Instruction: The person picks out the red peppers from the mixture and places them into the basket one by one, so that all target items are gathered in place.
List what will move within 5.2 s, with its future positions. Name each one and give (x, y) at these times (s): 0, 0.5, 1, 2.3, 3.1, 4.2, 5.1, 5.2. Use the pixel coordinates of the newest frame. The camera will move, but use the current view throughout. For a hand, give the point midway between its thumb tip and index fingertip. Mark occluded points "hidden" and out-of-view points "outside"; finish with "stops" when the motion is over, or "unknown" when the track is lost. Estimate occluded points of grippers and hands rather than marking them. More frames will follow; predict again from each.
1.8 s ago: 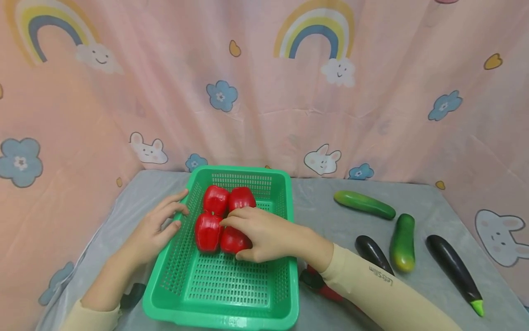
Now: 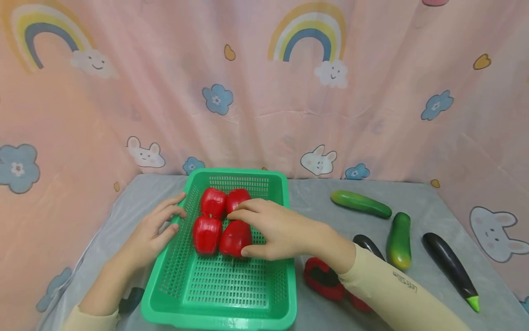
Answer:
red bell pepper: (324, 280) (324, 280) (324, 280) (324, 280) (327, 280) (326, 277) (329, 254) (329, 250)
right hand: (249, 235) (272, 233) (302, 233) (327, 280) (322, 282) (320, 275) (327, 250) (326, 247)

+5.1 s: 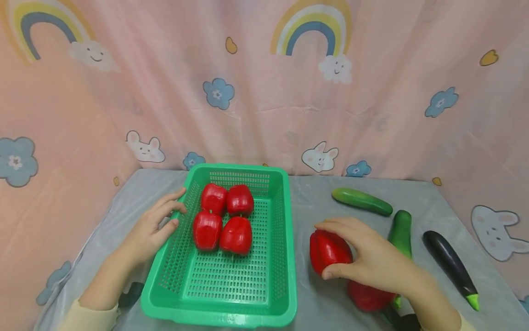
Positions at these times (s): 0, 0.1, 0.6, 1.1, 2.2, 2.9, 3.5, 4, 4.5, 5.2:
red bell pepper: (331, 253) (330, 249) (314, 232) (295, 225) (258, 221) (228, 229) (207, 238) (193, 248) (189, 262) (190, 276)
right hand: (328, 248) (327, 245) (313, 229) (293, 222) (253, 217) (225, 223) (202, 233) (188, 244) (185, 259) (186, 275)

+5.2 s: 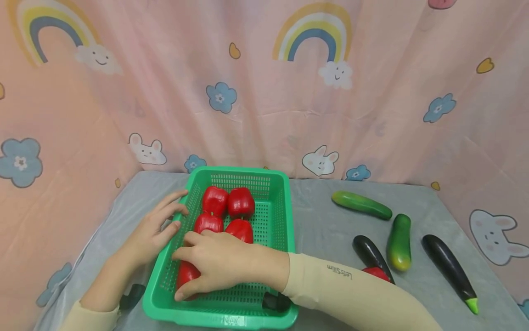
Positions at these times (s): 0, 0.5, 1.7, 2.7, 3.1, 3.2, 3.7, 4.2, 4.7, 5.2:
right hand: (187, 277) (189, 277) (191, 268) (196, 251) (206, 246) (211, 243) (233, 234) (254, 229) (271, 232) (288, 234)

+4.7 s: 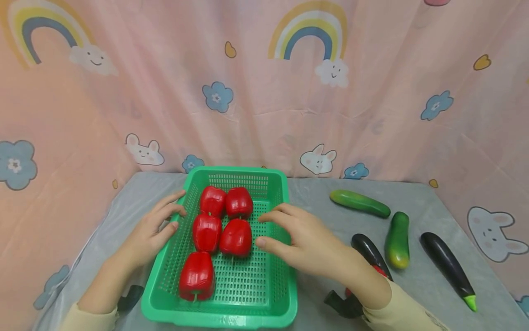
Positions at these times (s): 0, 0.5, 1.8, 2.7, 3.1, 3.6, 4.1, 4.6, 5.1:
red bell pepper: (369, 285) (369, 285) (369, 285) (369, 285) (369, 289) (364, 284) (360, 280) (359, 280) (359, 268)
right hand: (268, 232) (285, 234) (344, 254) (381, 271) (380, 280) (366, 282) (363, 284) (363, 281) (363, 271)

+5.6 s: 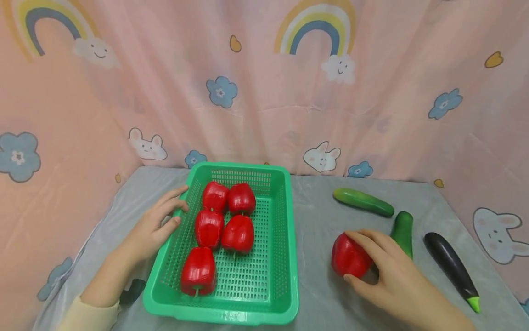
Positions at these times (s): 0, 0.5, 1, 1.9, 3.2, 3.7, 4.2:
red bell pepper: (352, 256) (338, 245) (328, 238) (302, 237) (251, 245) (237, 260) (231, 273)
right hand: (353, 257) (342, 247) (333, 240) (307, 238) (256, 245) (242, 260) (235, 274)

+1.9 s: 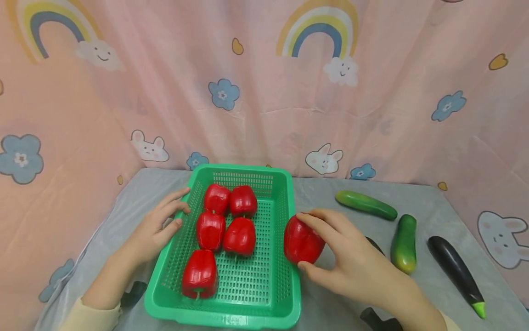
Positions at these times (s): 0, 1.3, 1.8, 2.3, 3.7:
red bell pepper: (304, 240) (253, 248) (239, 263) (232, 276) (233, 283)
right hand: (309, 241) (258, 248) (243, 263) (236, 277) (235, 284)

